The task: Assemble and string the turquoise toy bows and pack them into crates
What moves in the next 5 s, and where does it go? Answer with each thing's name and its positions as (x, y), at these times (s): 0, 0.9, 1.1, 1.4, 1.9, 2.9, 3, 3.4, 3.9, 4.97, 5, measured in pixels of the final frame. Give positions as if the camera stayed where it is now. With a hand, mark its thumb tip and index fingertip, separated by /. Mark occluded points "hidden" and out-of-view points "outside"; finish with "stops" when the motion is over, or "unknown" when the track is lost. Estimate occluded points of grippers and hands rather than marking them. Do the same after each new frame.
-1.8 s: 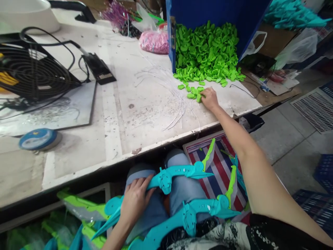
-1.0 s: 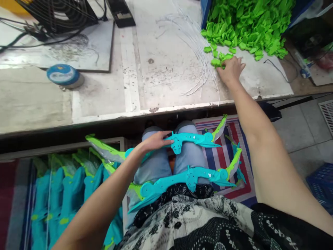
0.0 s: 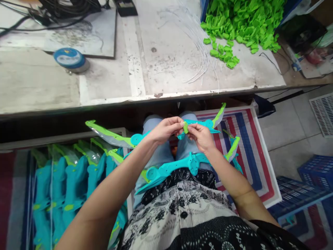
turquoise toy bow with green tips: (182, 132) (180, 130) (180, 128) (181, 125) (180, 126) (183, 130) stops
turquoise toy bow with green tips: (194, 163) (194, 163) (194, 163) (194, 163) (194, 163) (195, 162) (195, 163) (193, 162) (193, 160) (179, 157) (179, 157)
small green plastic cap: hidden hidden hidden hidden (234, 61) (201, 162) (198, 163) (195, 163) (193, 165) (179, 157) (179, 157)
left hand: (186, 124)/(182, 127) (181, 127)/(180, 122) (183, 127)/(179, 123) (184, 123)/(179, 122) (183, 123)/(177, 116) (196, 160)/(190, 160) (196, 157)/(189, 160) (194, 156)/(189, 160) (195, 160)/(189, 156) (171, 159)/(175, 150) (171, 158)/(175, 150)
right hand: (187, 126)/(186, 127) (178, 131)/(184, 130) (177, 130)/(178, 132) (176, 127)/(176, 133) (234, 63)/(234, 62) (200, 165)/(200, 156) (197, 166)/(198, 160) (195, 166)/(193, 159) (193, 166)/(201, 152) (187, 127)/(182, 123) (187, 127)/(182, 122)

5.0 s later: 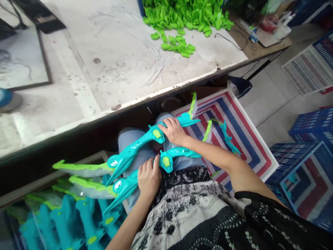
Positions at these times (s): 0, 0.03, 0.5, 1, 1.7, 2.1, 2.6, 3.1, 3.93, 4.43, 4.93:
turquoise toy bow with green tips: (157, 133) (157, 133) (157, 134) (161, 140) (161, 140) (159, 140) (158, 141) (159, 142) (160, 139) (160, 134) (160, 136)
small green plastic cap: hidden hidden hidden hidden (179, 57) (160, 143) (158, 141) (159, 142) (160, 141) (161, 135) (161, 135)
small green plastic cap: hidden hidden hidden hidden hidden hidden hidden hidden hidden (177, 45) (160, 119)
left hand: (156, 166)/(159, 156) (156, 166)/(159, 155) (158, 173)/(158, 167) (159, 173)/(157, 158) unknown
right hand: (163, 129)/(158, 126) (163, 129)/(158, 126) (164, 130)/(158, 126) (158, 114)/(158, 114) (178, 61)/(176, 63) (163, 141)/(160, 144) (160, 140)/(161, 140) (158, 139)/(158, 139) (159, 131)/(162, 129) (178, 48)/(180, 47) (171, 114)/(172, 112)

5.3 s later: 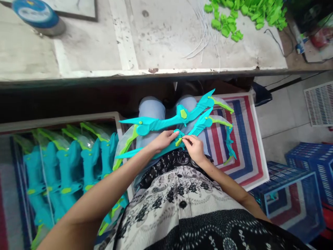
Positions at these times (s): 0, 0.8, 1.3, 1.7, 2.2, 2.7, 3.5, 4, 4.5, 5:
turquoise toy bow with green tips: (182, 114) (182, 114) (182, 114) (182, 114) (182, 114) (182, 114) (173, 114) (163, 84) (162, 118) (168, 121)
turquoise toy bow with green tips: (178, 138) (180, 140) (179, 139) (180, 138) (178, 138) (171, 141) (171, 134) hidden (176, 135) (174, 136)
left hand: (181, 132)/(176, 139) (181, 132)/(179, 139) (181, 132)/(179, 139) (182, 137)/(178, 141) (181, 136)/(175, 140) (179, 138)/(169, 141) (165, 132)/(163, 127) unknown
right hand: (183, 138)/(180, 139) (182, 141)/(180, 137) (181, 138)/(180, 137) (180, 142)/(182, 133) (177, 141)/(180, 135) (224, 123)/(219, 122) (174, 122)/(168, 113) outside (175, 166)/(172, 163) (215, 64)/(215, 61)

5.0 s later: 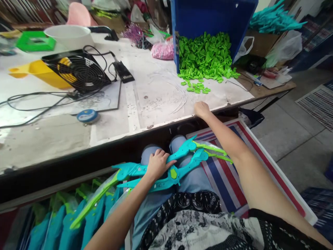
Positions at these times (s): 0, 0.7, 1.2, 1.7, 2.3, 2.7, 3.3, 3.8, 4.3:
turquoise toy bow with green tips: (165, 162) (154, 160) (154, 160) (154, 160) (154, 161) (159, 159) stops
turquoise toy bow with green tips: (173, 175) (173, 178) (172, 184) stops
thin white bowstring: hidden (201, 116) (202, 114) (197, 117) (197, 143) (168, 161) (176, 156) (182, 156) (182, 156)
thin white bowstring: hidden hidden hidden hidden hidden hidden (185, 101) (200, 132) (199, 133)
left hand: (173, 157)/(169, 157) (190, 166)/(189, 159) (197, 144)/(199, 144) (210, 139)/(212, 137) (180, 147)/(180, 152) (119, 182)/(118, 187) (137, 160)/(135, 159) (226, 169)/(224, 166) (228, 166)/(227, 166)
right hand: (195, 109)/(195, 107) (214, 130)/(216, 131) (214, 132)/(214, 133) (212, 134)/(211, 135) (212, 137)/(210, 127) (207, 127)/(207, 123) (190, 113)/(189, 112) (233, 160)/(234, 161) (232, 163)/(230, 164)

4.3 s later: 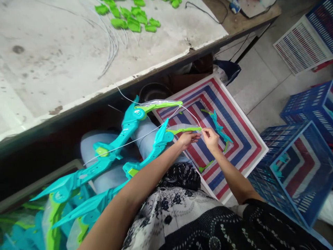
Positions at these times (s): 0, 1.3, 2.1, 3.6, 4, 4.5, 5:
turquoise toy bow with green tips: (132, 171) (132, 175) (152, 167) (105, 238) outside outside outside
thin white bowstring: (159, 104) (139, 194) outside outside hidden hidden hidden
left hand: (199, 134)/(199, 134) (88, 247)/(100, 231) outside outside outside outside unknown
right hand: (203, 130)/(201, 132) (133, 177)/(127, 176) (121, 183)/(126, 168) outside outside outside outside

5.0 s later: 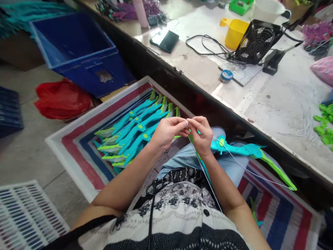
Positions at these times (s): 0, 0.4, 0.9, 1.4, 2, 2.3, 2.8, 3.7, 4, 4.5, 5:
turquoise toy bow with green tips: (222, 143) (222, 143) (222, 143) (222, 143) (222, 143) (222, 143) (220, 143) (223, 151) (229, 151) (225, 152) (227, 147)
turquoise toy bow with green tips: (207, 174) (213, 178) (211, 190) (207, 193) (217, 187) (218, 188) (218, 177) stops
thin white bowstring: (252, 174) (252, 174) (252, 174) (252, 174) (252, 174) (252, 174) (252, 174) (256, 177) (264, 173) (245, 177) (232, 153)
thin white bowstring: (207, 179) (215, 188) (194, 174) (188, 180) (183, 180) (181, 179) (197, 188) stops
left hand: (193, 124)/(189, 125) (189, 123)/(187, 125) (186, 133)/(182, 135) (176, 145)/(178, 146) (170, 151)/(173, 152) (164, 151)/(166, 150) (162, 135)/(159, 136) (219, 131)/(218, 130) (233, 134)/(230, 133) (228, 150)/(227, 150) (199, 120)/(195, 121)
right hand: (190, 123)/(184, 120) (190, 124)/(185, 123) (186, 132)/(184, 136) (178, 145)/(174, 146) (173, 149)/(171, 151) (173, 147)/(171, 149) (216, 150)/(222, 137) (217, 157)/(225, 146) (228, 154)/(230, 143) (207, 141)/(207, 133) (221, 144)/(217, 134)

